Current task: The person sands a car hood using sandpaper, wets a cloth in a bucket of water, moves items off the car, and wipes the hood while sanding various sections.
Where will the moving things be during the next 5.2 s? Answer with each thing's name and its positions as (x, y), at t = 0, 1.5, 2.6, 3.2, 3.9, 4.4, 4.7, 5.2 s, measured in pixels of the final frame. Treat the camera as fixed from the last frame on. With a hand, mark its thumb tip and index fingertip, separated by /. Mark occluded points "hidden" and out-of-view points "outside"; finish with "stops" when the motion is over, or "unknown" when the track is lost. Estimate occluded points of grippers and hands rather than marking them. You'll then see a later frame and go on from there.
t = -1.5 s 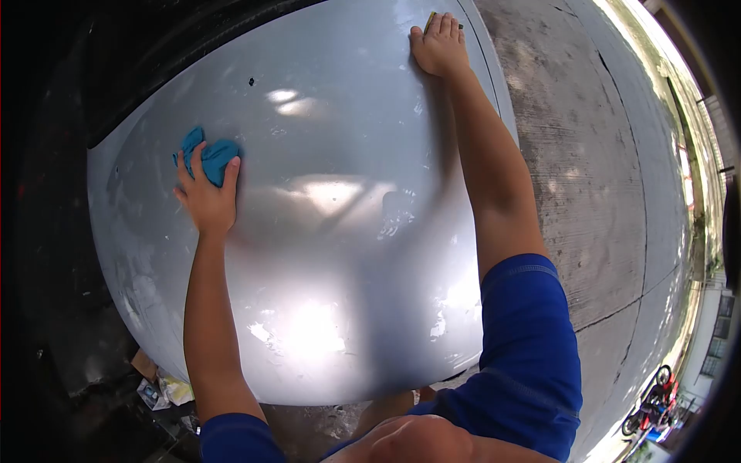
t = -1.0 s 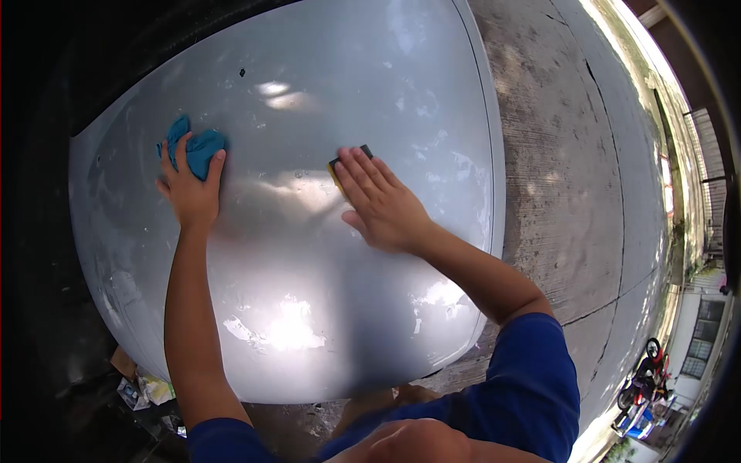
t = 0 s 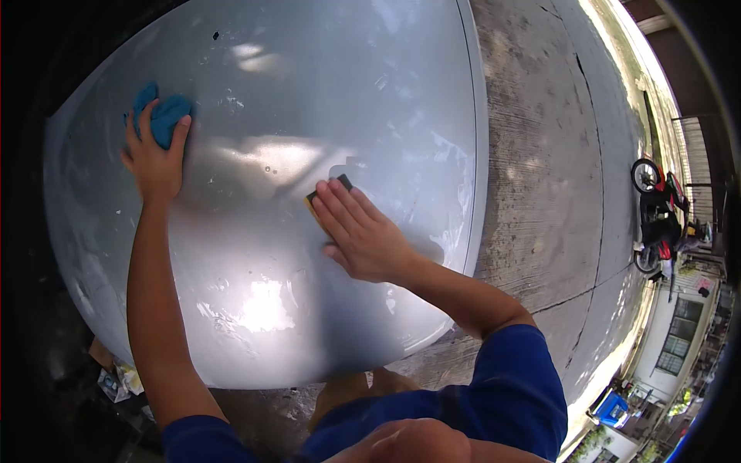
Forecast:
blue cloth: (162, 116) (168, 104) (163, 109) (164, 126) (172, 137) stops
sandpaper with yellow sponge pad: (330, 197) (430, 233) (299, 157) (244, 102) (188, 27) (144, 41) (137, 38) (151, 35)
left hand: (186, 118)/(151, 100) (187, 112)/(150, 93) (184, 116)/(149, 96) (184, 139)/(155, 118) (189, 151)/(156, 126) (191, 154)/(157, 125) stops
right hand: (368, 125)/(388, 82) (410, 241)/(441, 206) (294, 201)/(297, 152) (249, 121)/(255, 75) (211, 11)/outside (155, 51)/(148, 36) (151, 48)/(139, 37) (182, 36)/(167, 25)

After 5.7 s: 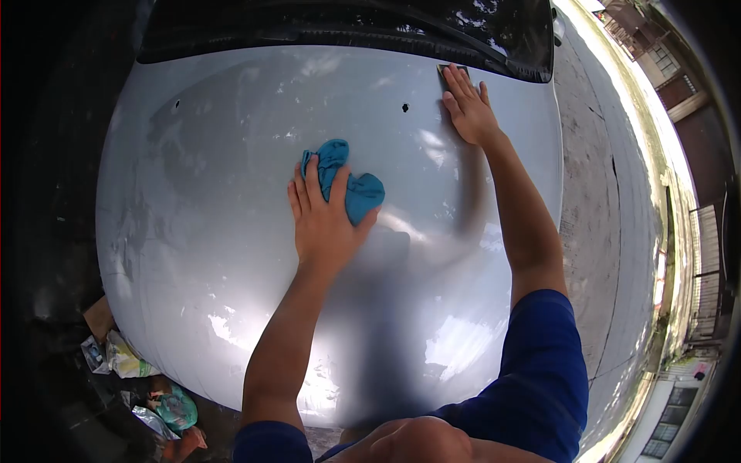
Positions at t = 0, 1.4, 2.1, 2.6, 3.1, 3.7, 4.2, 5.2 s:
blue cloth: (344, 182) (333, 193) stops
sandpaper with yellow sponge pad: (453, 76) (532, 208) (554, 221) (538, 159) (513, 97) (468, 90) (428, 71) (329, 61)
left hand: (369, 206)/(345, 164) (401, 252)/(386, 228) (468, 312)/(435, 307) (465, 314)/(436, 308) (485, 260)/(463, 300) (501, 250)/(479, 292) (449, 265)/(439, 311) unknown
right hand: (433, 90)/(436, 64) (518, 227)/(528, 199) (551, 246)/(549, 219) unknown

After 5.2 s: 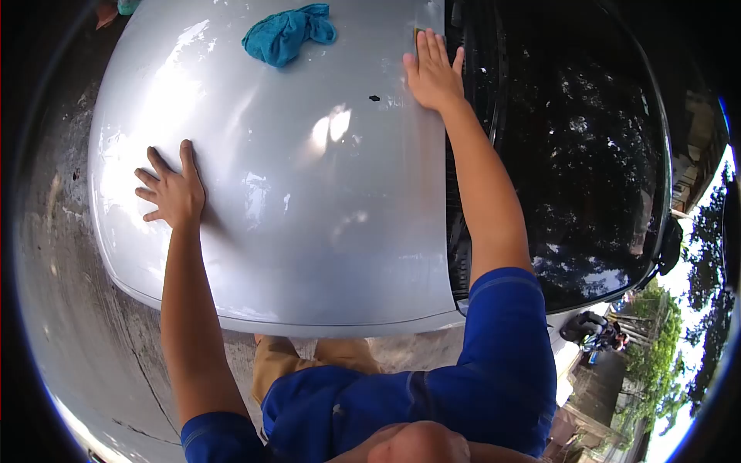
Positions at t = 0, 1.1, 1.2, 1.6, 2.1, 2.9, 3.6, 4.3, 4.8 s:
sandpaper with yellow sponge pad: (428, 43) (405, 212) (417, 69) (389, 308) (405, 308) (409, 236) (316, 283) (306, 122) (272, 287)
right hand: (410, 62)/(426, 38) (380, 230)/(403, 194) (393, 94)/(414, 67) (367, 313)/(388, 284) (384, 312)/(403, 285) (385, 263)/(401, 228) (316, 334)/(297, 309) (277, 193)/(267, 150) (301, 227)/(293, 184)

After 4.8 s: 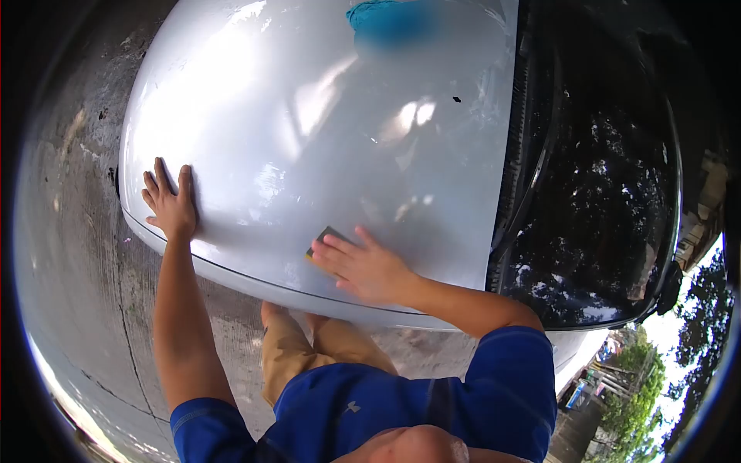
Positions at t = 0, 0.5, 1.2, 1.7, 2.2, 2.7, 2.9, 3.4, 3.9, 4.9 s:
blue cloth: (388, 21) (388, 21) (388, 21) (388, 21) (433, 38) (441, 234) (421, 135) (152, 102) (150, 95) (162, 56)
sandpaper with yellow sponge pad: (328, 248) (428, 215) (473, 325) (457, 280) (456, 279) (456, 278) (454, 278) (422, 102) (440, 4) (453, 2)
right hand: (373, 193)/(375, 151) (426, 236)/(448, 208) (411, 303)/(442, 296) (430, 284)/(460, 272) (431, 284)/(458, 271) (432, 284)/(459, 270) (432, 284)/(459, 270) (395, 120)/(423, 95) (412, 2)/outside outside

